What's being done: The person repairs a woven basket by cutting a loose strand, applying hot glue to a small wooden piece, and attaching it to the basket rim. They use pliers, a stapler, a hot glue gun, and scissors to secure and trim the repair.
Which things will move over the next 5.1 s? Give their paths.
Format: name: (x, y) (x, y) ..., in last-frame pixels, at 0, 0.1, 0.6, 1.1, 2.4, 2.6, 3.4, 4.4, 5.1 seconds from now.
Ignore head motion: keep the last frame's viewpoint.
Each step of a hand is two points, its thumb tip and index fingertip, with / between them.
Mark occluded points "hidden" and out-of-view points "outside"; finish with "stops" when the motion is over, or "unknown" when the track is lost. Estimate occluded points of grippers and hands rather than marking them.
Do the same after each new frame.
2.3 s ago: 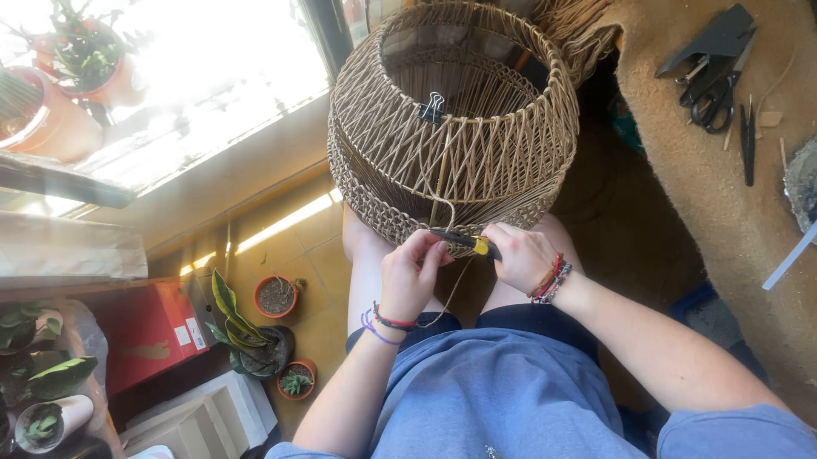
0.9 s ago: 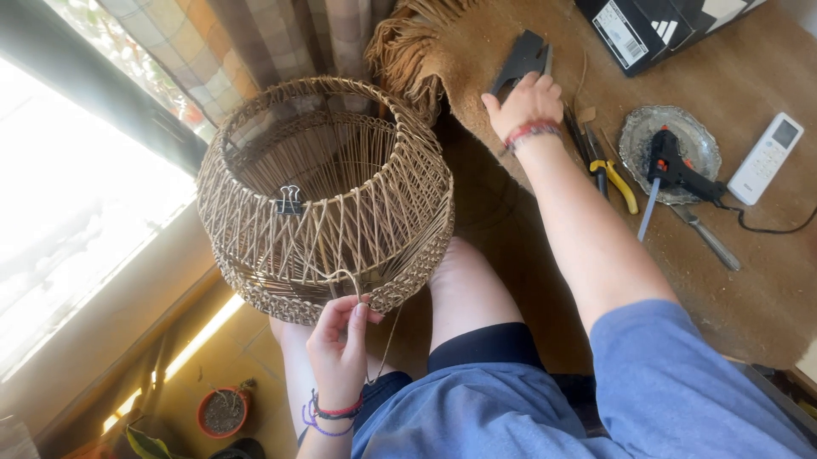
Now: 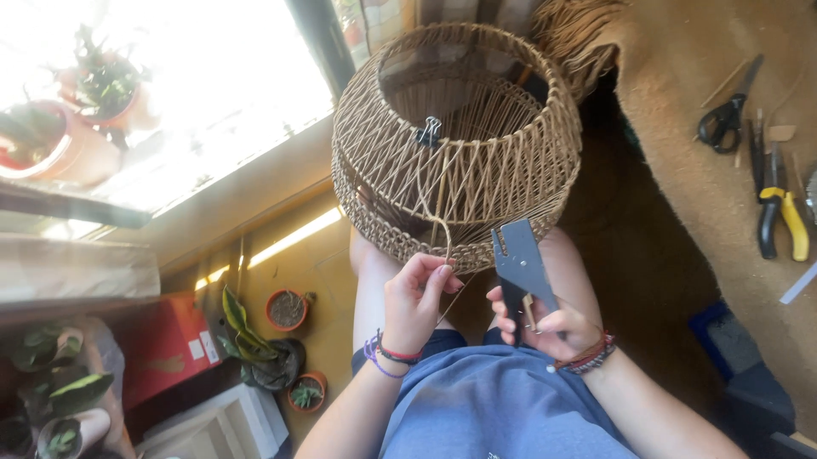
yellow and black pliers: (776, 201) (776, 201) (776, 201) (776, 201) (776, 201) (776, 201) (776, 201) (705, 298) (716, 305)
dark gray plier stapler: (521, 274) (508, 278) (461, 273) (455, 270) (483, 274) (500, 279) (686, 279) (629, 263) (615, 269)
loose wicker strand: (448, 245) (441, 247) (437, 244) (442, 244) (441, 246) (441, 249) (407, 253) stops
left hand: (446, 267)/(455, 265) (434, 268)/(445, 268) (421, 271)/(428, 275) (424, 269)/(429, 271) (430, 265)/(441, 268) (439, 268)/(444, 271) (662, 301)/(660, 271) (591, 267)/(623, 245) (587, 276)/(618, 251)
right hand: (537, 331)/(491, 292) (501, 333)/(474, 298) (472, 289)/(470, 267) (469, 288)/(467, 263) (490, 294)/(493, 263) (498, 300)/(495, 271) (694, 268)/(697, 243) (740, 309)/(721, 282) (746, 310)/(732, 293)

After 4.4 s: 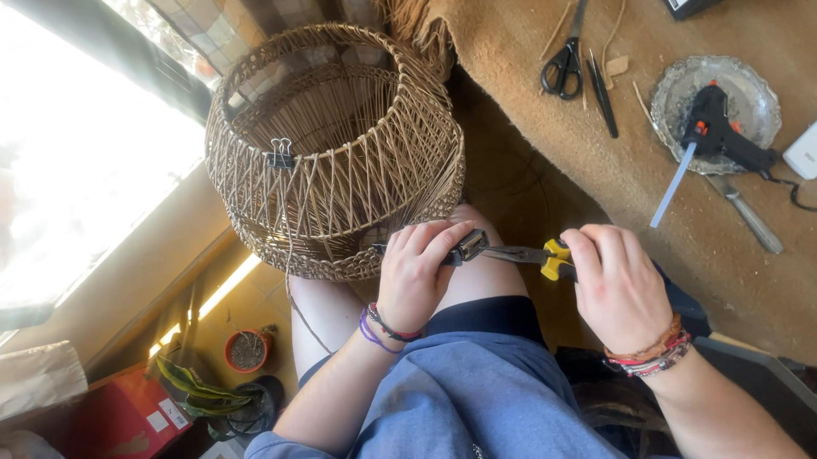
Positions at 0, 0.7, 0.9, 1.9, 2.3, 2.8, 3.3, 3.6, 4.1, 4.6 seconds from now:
yellow and black pliers: (546, 259) (541, 269) (539, 272) (527, 310) (522, 306) (555, 266) (662, 104) (667, 67) (617, 119) (562, 176)
dark gray plier stapler: (457, 250) (460, 251) (457, 251) (450, 231) (452, 233) (469, 224) (535, 80) (527, 43) stops
black tweezers: (603, 96) (603, 96) (603, 96) (603, 96) (603, 96) (603, 96) (603, 96) (603, 96) (615, 101) (421, 268)
left hand: (450, 253)/(468, 226) (458, 261)/(473, 231) (452, 258)/(467, 230) (469, 244)/(483, 227) (471, 247)/(487, 230) (480, 224)/(475, 201) (551, 49)/outside (546, 14)/outside (444, 135)/(453, 106) (269, 305)/(273, 279)
right hand: (593, 256)/(569, 235) (586, 260)/(574, 246) (580, 265)/(572, 257) (549, 338)/(520, 337) (534, 324)/(514, 331) (560, 300)/(544, 253) (621, 150)/(665, 116) (614, 127)/(641, 104) (611, 128)/(624, 122) (428, 277)/(429, 267)

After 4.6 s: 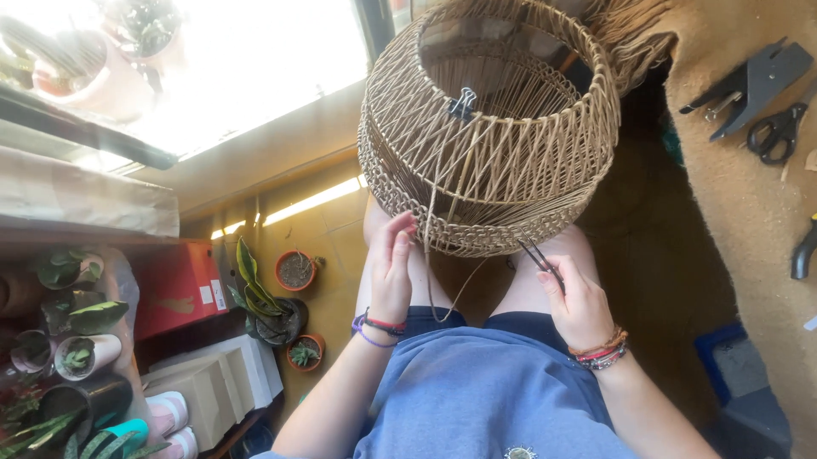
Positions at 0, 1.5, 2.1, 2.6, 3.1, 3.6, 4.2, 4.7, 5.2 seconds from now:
black tweezers: (541, 263) (486, 253) (482, 241) (475, 242) (478, 242) (479, 242) (496, 259) (500, 259) (488, 257)
loose wicker strand: (426, 242) (464, 227) stops
left hand: (400, 234)/(410, 212) (460, 246)/(462, 234) (460, 241)/(464, 232) (456, 244)/(460, 235) (457, 243)/(462, 236) (460, 242)/(463, 238) stops
right hand: (543, 274)/(544, 265) (507, 271)/(496, 258) (516, 258)/(495, 247) (516, 260)/(489, 250) (518, 264)/(492, 254) (523, 260)/(492, 251) (496, 264)/(488, 250) (499, 266)/(495, 251) (495, 266)/(488, 249)

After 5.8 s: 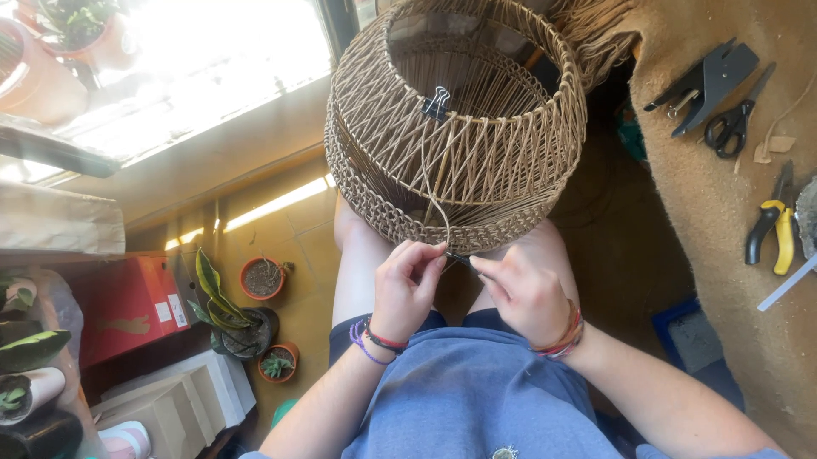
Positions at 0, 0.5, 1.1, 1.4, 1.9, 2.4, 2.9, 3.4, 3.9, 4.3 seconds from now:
black tweezers: (465, 260) (488, 266) (487, 257) (501, 265) (490, 265) stops
loose wicker strand: (448, 233) (449, 231) (473, 234) (461, 227) stops
left hand: (442, 256)/(444, 255) (445, 253)/(447, 244) (465, 251)/(466, 248) (452, 249)/(457, 242) (454, 255)/(458, 241) stops
right hand: (485, 272)/(467, 260) (489, 270)/(481, 257) (516, 278)/(500, 268) (522, 279)/(513, 270) (512, 279)/(504, 270) stops

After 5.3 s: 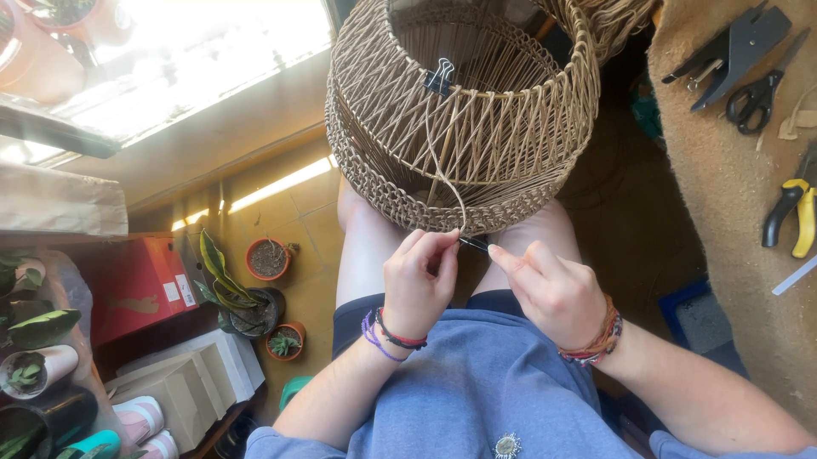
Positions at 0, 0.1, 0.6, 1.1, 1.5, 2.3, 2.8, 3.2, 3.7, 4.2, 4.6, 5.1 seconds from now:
black tweezers: (477, 245) (495, 261) (474, 245) (473, 245) (494, 261) (492, 256) (486, 252) (483, 252) (484, 251) (498, 256) (491, 254) (488, 254)
right hand: (513, 264)/(494, 256) (502, 264)/(492, 253) (508, 262)/(484, 254) (511, 264)/(485, 252) (492, 265)/(486, 251) (489, 262)/(485, 249) (488, 262)/(485, 246) (487, 261)/(485, 247) (486, 262)/(482, 244) (487, 260)/(484, 244) (484, 260)/(480, 244) (489, 258)/(476, 247)

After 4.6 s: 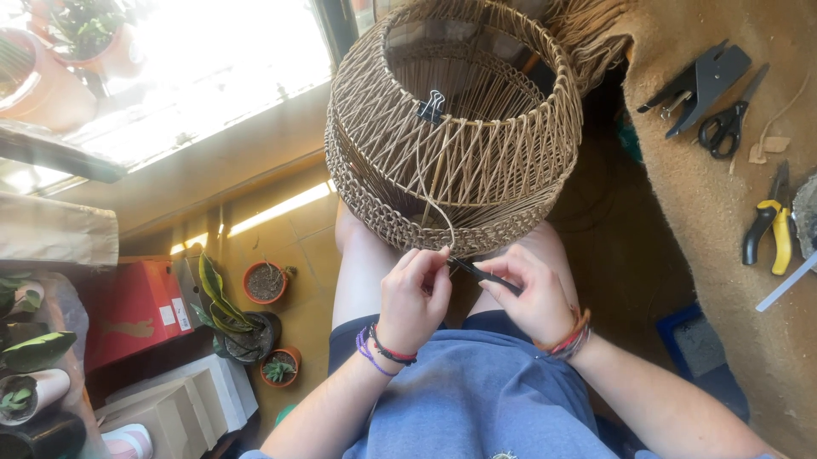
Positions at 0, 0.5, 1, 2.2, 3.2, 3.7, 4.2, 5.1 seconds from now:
black tweezers: (485, 274) (481, 274) (467, 266) (472, 270) (472, 262) (520, 243) hidden hidden
loose wicker strand: (452, 236) (453, 238) (455, 239) (449, 237) (454, 232) (469, 231) (468, 222) (464, 229)
left hand: (441, 265)/(448, 262) (442, 268)/(449, 264) (443, 269)/(450, 266) (439, 266)/(446, 263) (447, 250)/(450, 243) (457, 252)/(463, 244) (474, 246)/(471, 233) (469, 252)/(468, 240)
right hand: (478, 280)/(474, 264) (483, 278)/(470, 267) (487, 281)/(472, 273) (477, 278)/(475, 262) (490, 273)/(479, 267) (536, 263)/(528, 251) (757, 195)/(782, 149) (661, 105)/(735, 101)

